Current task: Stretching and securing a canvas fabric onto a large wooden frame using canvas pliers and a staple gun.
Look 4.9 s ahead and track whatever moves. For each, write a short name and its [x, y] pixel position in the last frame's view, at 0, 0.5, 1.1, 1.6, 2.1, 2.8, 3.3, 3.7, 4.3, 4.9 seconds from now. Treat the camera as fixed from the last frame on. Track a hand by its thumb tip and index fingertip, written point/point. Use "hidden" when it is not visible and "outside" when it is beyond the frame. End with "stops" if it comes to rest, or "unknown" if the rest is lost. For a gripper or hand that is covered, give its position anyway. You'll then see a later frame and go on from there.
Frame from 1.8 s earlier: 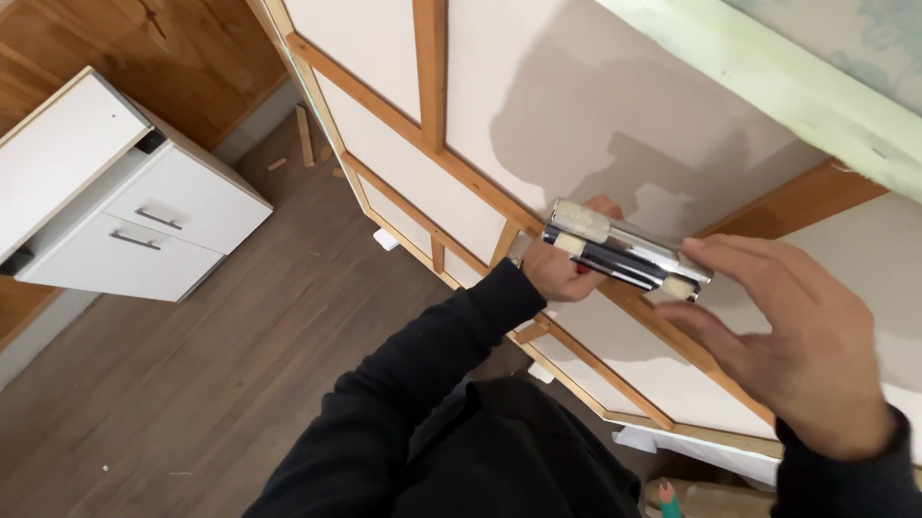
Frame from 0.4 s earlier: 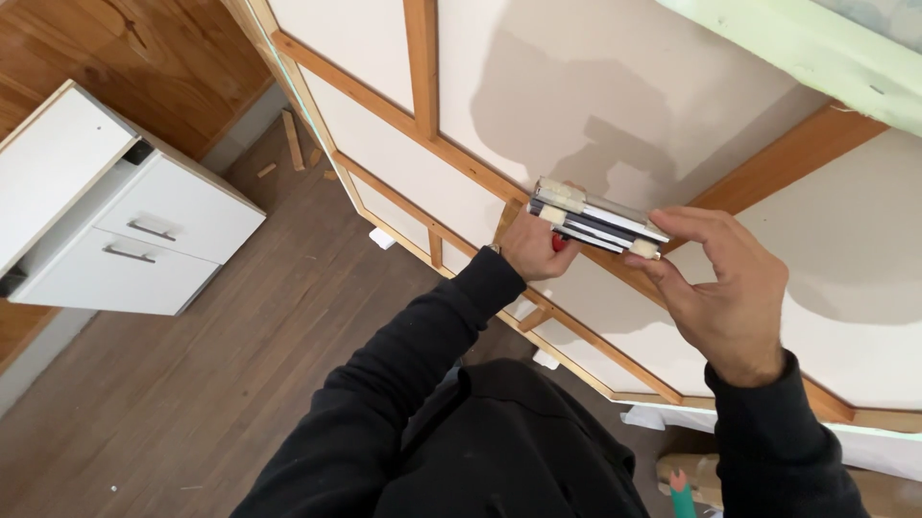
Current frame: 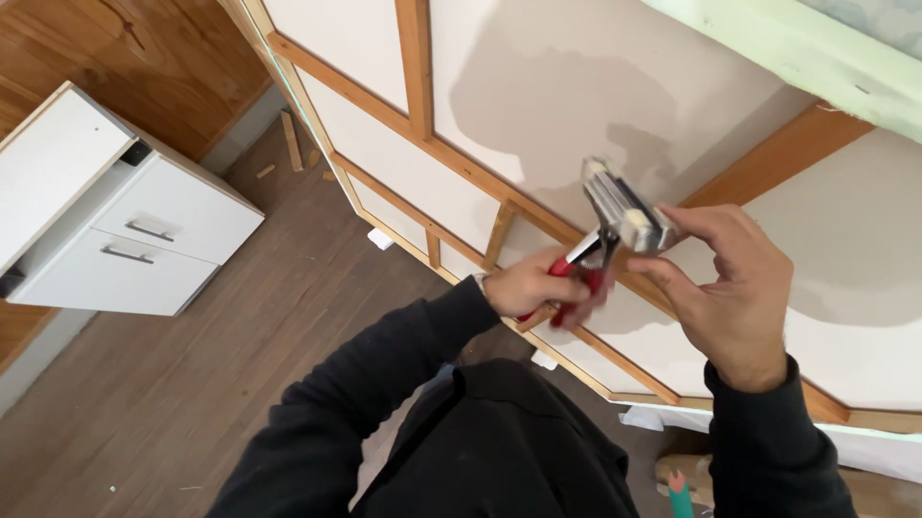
red-handled canvas pliers: [602, 242] [596, 258] [603, 264] [608, 272] [598, 267] [556, 129] [606, 101] [603, 82] [610, 79] [611, 78]
left hand: [579, 292]/[601, 283] [567, 312]/[588, 316] [577, 312]/[596, 321] [574, 329]/[614, 324] [574, 319]/[598, 315] [522, 195]/[542, 190] [576, 164]/[578, 173] [579, 159]/[577, 149] [583, 152]/[585, 145] [591, 154]/[593, 134]
right hand: [634, 259]/[665, 208] [633, 253]/[643, 208] [632, 261]/[651, 215] [642, 259]/[659, 228] [638, 260]/[651, 218] [647, 185]/[671, 145] [641, 201]/[645, 179] [726, 132]/[717, 106] [765, 63]/[748, 68] [764, 62]/[752, 68]

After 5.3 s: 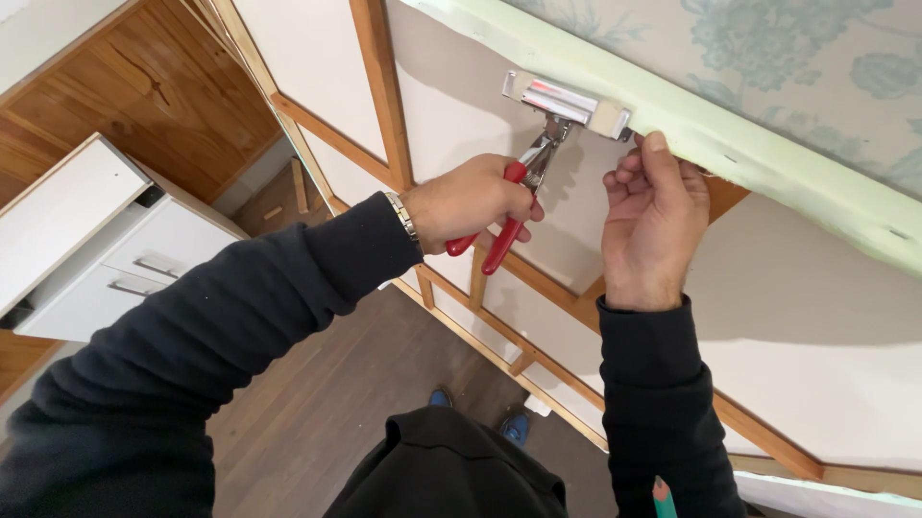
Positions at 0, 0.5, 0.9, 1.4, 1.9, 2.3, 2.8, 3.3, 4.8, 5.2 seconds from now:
red-handled canvas pliers: [546, 147] [547, 138] [596, 170] [576, 198] [568, 191] [567, 195] [564, 198] [557, 192] [558, 172] [525, 151]
left hand: [529, 209]/[534, 205] [548, 177]/[528, 214] [624, 203]/[561, 260] [544, 118]/[551, 152] [546, 89]/[545, 121] [548, 93]/[542, 124] [550, 100]/[542, 126] [550, 104]/[538, 129] [546, 210]/[506, 249] [507, 188]/[497, 225]
right hand: [660, 139]/[650, 141] [567, 227]/[539, 228] [537, 259]/[520, 242] [510, 285]/[518, 265] [499, 278]/[508, 264] [503, 285]/[507, 270] [511, 271]/[502, 253] [516, 263]/[498, 255] [490, 220]/[468, 231] [550, 231]/[538, 215]

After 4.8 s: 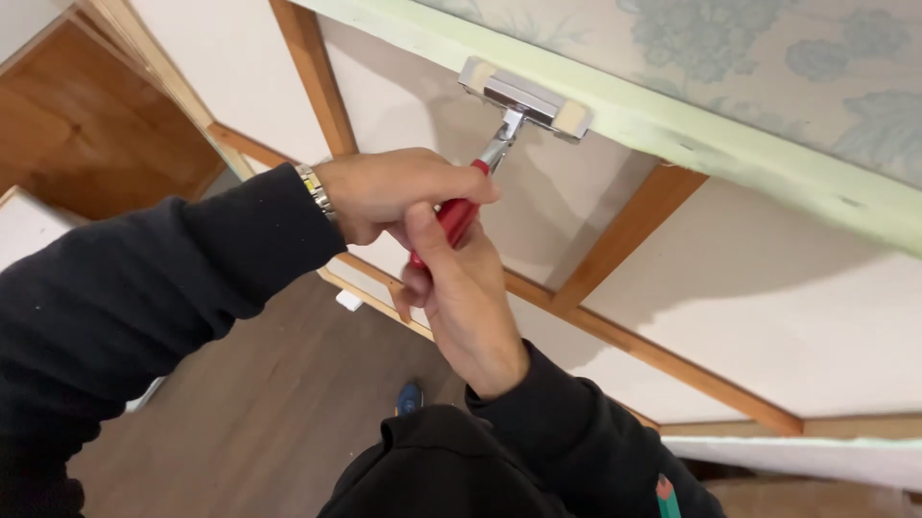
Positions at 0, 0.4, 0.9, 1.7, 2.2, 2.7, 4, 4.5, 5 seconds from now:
red-handled canvas pliers: [498, 144] [464, 127] [465, 127] [468, 127] [469, 132] [470, 133] [463, 137] stops
left hand: [493, 186]/[461, 234] [450, 169]/[449, 210] [444, 163]/[444, 205] [455, 206]/[456, 202] [441, 223]/[453, 201] [435, 222]/[451, 205] [431, 222]/[448, 202] [418, 226]/[442, 208] [423, 220]/[443, 205]
right hand: [432, 205]/[416, 221] [504, 208]/[492, 193] [541, 120]/[536, 92] [557, 110]/[543, 107] [557, 118]/[546, 108] [547, 124]/[544, 103] [546, 119]/[543, 94] [538, 137]/[538, 118] [539, 137]/[538, 116]

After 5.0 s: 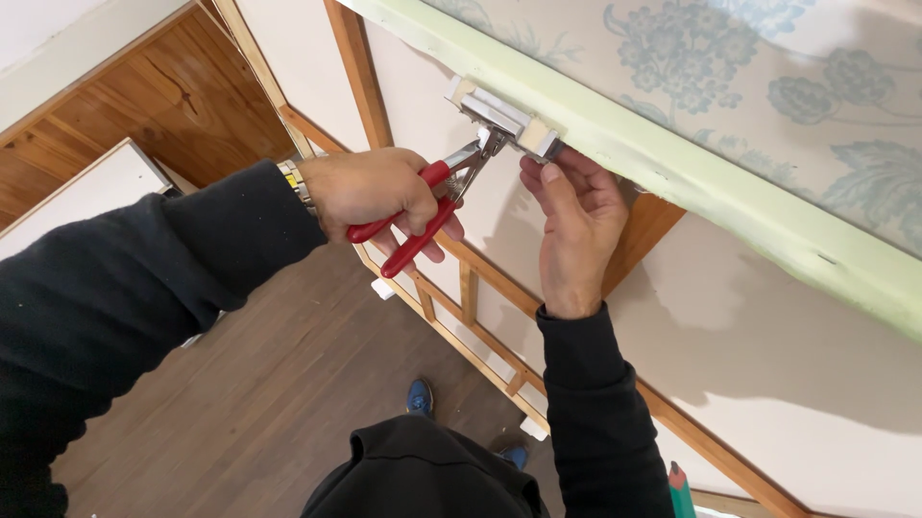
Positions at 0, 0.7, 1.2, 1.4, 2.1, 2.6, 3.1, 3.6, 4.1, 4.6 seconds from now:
red-handled canvas pliers: [474, 157] [476, 161] [481, 155] [485, 153] [490, 156] [508, 160] [508, 159] [508, 160] [502, 161] [515, 153]
left hand: [421, 226]/[450, 217] [426, 232]/[453, 222] [439, 231]/[459, 220] [447, 227]/[456, 212] [459, 233]/[471, 219] [479, 231]/[492, 223] [481, 223]/[494, 218] [483, 215]/[501, 198] [479, 214]/[497, 190] [483, 213]/[501, 199]
right hand: [554, 170]/[558, 150] [566, 159]/[560, 151] [567, 154]/[579, 149] [573, 153]/[582, 148] [585, 164]/[590, 158] [593, 232]/[595, 223] [643, 245]/[654, 243] [632, 190]/[652, 165] [580, 182]/[580, 121] [544, 167]/[546, 110]

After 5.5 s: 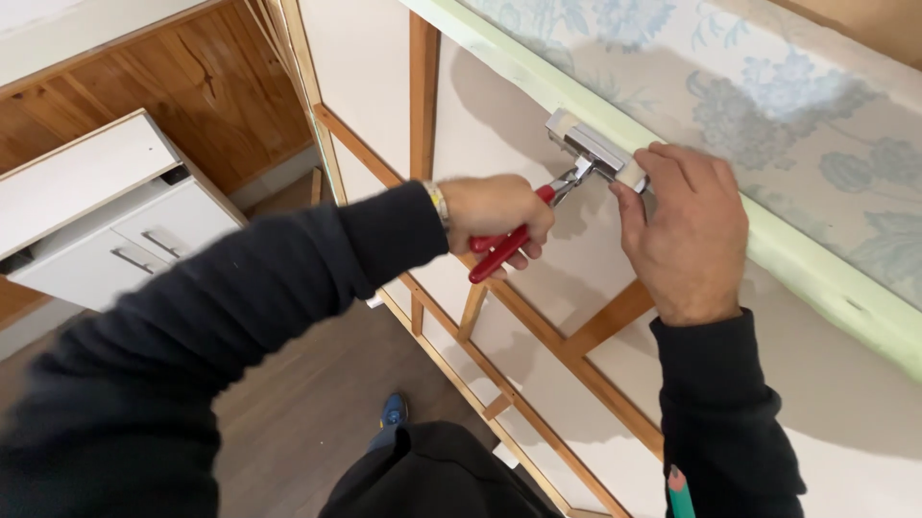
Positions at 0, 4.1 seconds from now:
red-handled canvas pliers: [568, 181] [600, 207]
left hand: [547, 234]/[542, 239] [571, 244]/[571, 241]
right hand: [620, 193]/[638, 158] [883, 162]/[867, 144]

